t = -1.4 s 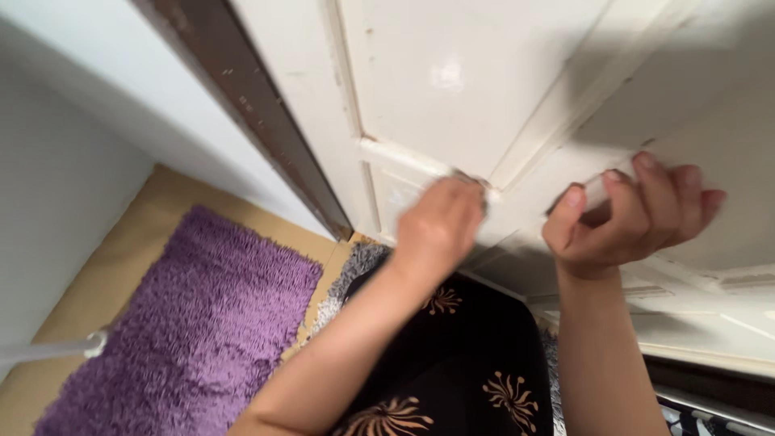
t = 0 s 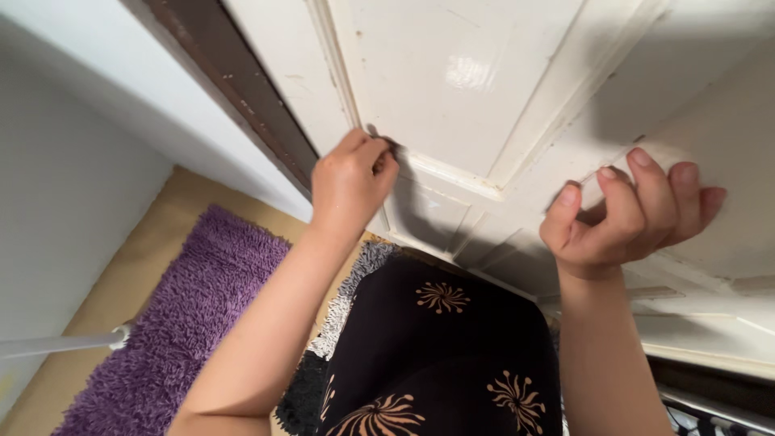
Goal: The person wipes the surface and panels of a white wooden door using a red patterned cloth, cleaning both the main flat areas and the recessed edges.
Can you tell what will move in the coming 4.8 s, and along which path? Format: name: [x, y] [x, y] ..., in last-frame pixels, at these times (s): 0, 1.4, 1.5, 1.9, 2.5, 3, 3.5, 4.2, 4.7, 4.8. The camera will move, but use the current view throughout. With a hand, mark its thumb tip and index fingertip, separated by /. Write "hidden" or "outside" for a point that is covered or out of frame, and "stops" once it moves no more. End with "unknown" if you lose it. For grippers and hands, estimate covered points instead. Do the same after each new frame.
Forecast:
red patterned cloth: [381, 150] [448, 182] [455, 185] [481, 199] [463, 208] [388, 214] [490, 258] [470, 253] [389, 170] [387, 161]
left hand: [384, 155]/[383, 151] [450, 201]/[449, 194] [380, 158]/[377, 144] [479, 204]/[481, 197] [468, 216]/[467, 209] [389, 199]/[385, 188] [504, 252]/[505, 235] [466, 266]/[462, 238] [370, 206]/[364, 185] [359, 194]/[353, 174]
right hand: [576, 191]/[604, 177] [563, 193]/[593, 180] [562, 193]/[591, 181] [567, 191]/[598, 176] [571, 189]/[602, 175] [588, 205]/[602, 183] [484, 296]/[513, 267] [477, 262]/[485, 245] [392, 180]/[387, 163] [385, 164]/[379, 146]

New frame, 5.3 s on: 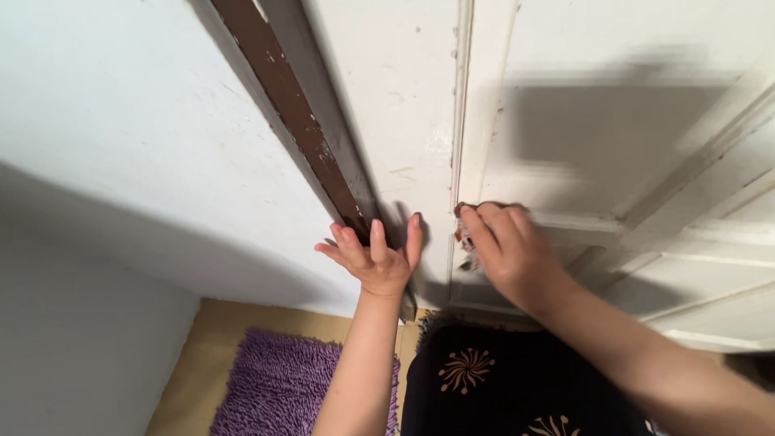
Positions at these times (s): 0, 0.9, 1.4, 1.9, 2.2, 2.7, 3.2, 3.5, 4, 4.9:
red patterned cloth: [466, 237] [454, 232] [469, 249] [576, 264] [481, 266] [486, 269] [505, 267] [454, 245] [439, 232] [448, 245]
left hand: [414, 214]/[377, 220] [414, 213]/[375, 210] [411, 214]/[374, 211] [410, 218]/[372, 214] [412, 219]/[375, 216] [408, 219]/[369, 213] [395, 246]/[361, 238] [457, 306]/[438, 290] [486, 347]/[472, 321] [480, 337]/[466, 312]
right hand: [477, 235]/[468, 204] [468, 242]/[461, 209] [473, 244]/[474, 221] [581, 257]/[590, 237] [491, 260]/[494, 250] [489, 261]/[502, 248] [512, 261]/[518, 259] [468, 254]/[466, 234] [438, 235]/[431, 218] [450, 244]/[443, 232]

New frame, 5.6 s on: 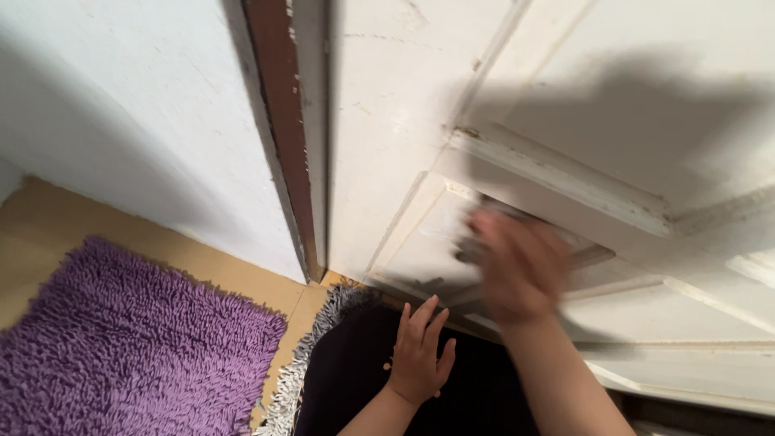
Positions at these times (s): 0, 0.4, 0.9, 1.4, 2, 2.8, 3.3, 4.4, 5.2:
red patterned cloth: [481, 233] [547, 246] [536, 249] [485, 221] [706, 343] [656, 305] [689, 315] [683, 323] [601, 340]
left hand: [453, 341]/[443, 313] [455, 346]/[447, 317] [453, 345]/[446, 317] [447, 345]/[440, 316] [448, 350]/[440, 322] [579, 265]/[588, 237] [574, 257]/[588, 231] [567, 263]/[581, 239] [562, 258]/[579, 234]
right hand: [479, 226]/[478, 215] [528, 248]/[528, 241] [540, 255]/[534, 242] [463, 231]/[469, 221] [687, 351]/[714, 343] [623, 286]/[643, 293] [653, 293]/[679, 295] [704, 330]/[724, 338] [612, 341]/[624, 343]

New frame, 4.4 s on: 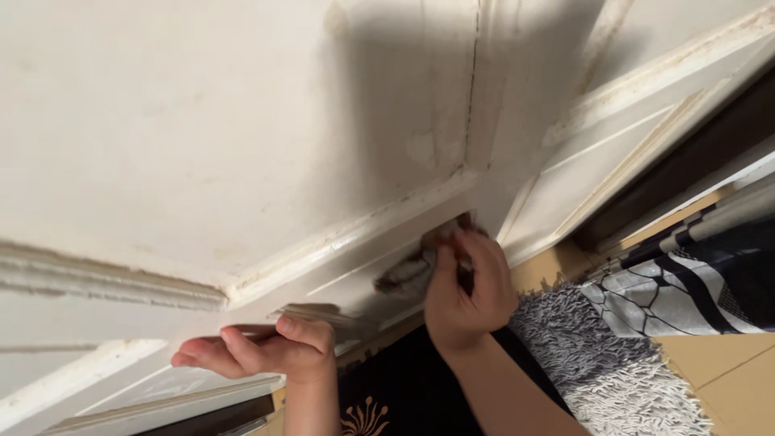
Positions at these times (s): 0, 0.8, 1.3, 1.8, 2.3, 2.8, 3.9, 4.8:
red patterned cloth: [426, 257] [444, 284] [531, 226] [548, 223] [603, 181] [673, 125] [643, 166] [610, 208]
left hand: [278, 323]/[225, 328] [284, 310]/[234, 313] [295, 320]/[234, 333] [407, 322]/[391, 313] [513, 232]/[513, 214] [500, 226]/[513, 206] [508, 213]/[526, 193] [505, 214]/[529, 196]
right hand: [451, 242]/[464, 237] [455, 273]/[461, 268] [559, 217]/[574, 210] [567, 222]/[578, 216] [605, 187]/[613, 181] [691, 139]/[705, 131] [649, 163]/[660, 152] [611, 192]/[619, 191]

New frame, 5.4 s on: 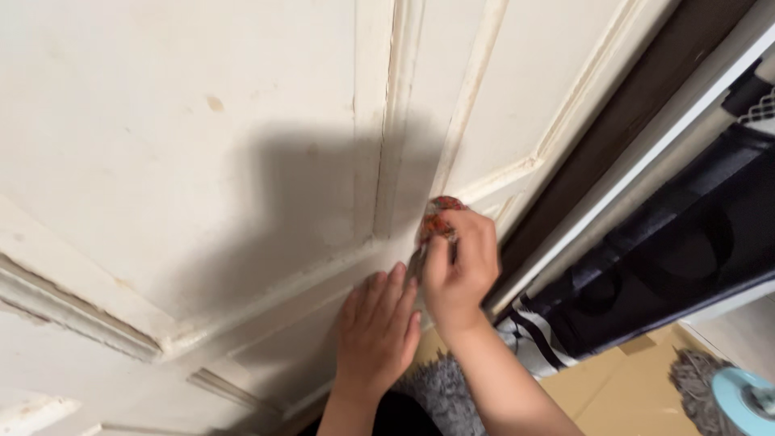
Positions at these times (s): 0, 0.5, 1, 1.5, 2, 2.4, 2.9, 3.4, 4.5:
red patterned cloth: [437, 225] [430, 236] [497, 193] [427, 224] [440, 221] [407, 246] [260, 316] [200, 351] [245, 357]
left hand: [412, 312]/[411, 280] [410, 325]/[404, 296] [402, 331]/[392, 304] [405, 330]/[398, 301] [397, 329]/[388, 300] [383, 347]/[375, 322] outside outside outside
right hand: [464, 215]/[462, 207] [478, 194]/[475, 185] [506, 168]/[504, 162] [462, 202]/[460, 202] [484, 187]/[483, 188] [434, 216]/[434, 204] [275, 309]/[266, 301] [239, 333]/[229, 326] [288, 300]/[279, 287]

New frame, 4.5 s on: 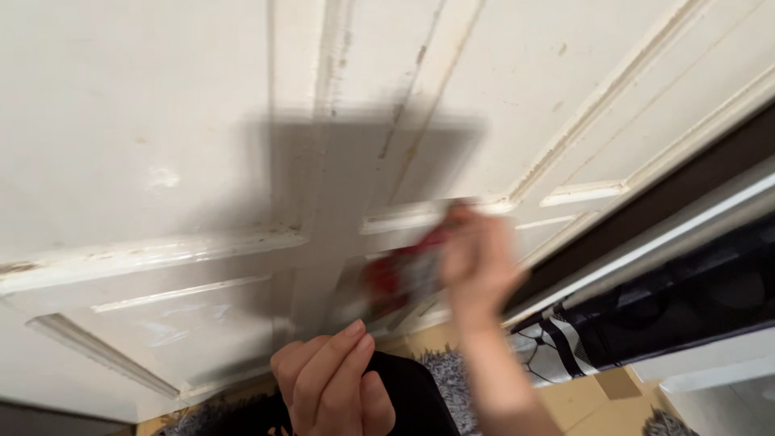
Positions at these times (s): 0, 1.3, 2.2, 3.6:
red patterned cloth: [412, 264] [612, 94] [639, 115] [427, 355]
left hand: [375, 368]/[370, 344] [425, 360]/[420, 335] [503, 274]/[510, 244] [412, 399]/[409, 376]
right hand: [462, 228]/[465, 213] [690, 65]/[693, 55] [695, 84]/[719, 60] [436, 353]/[452, 337]

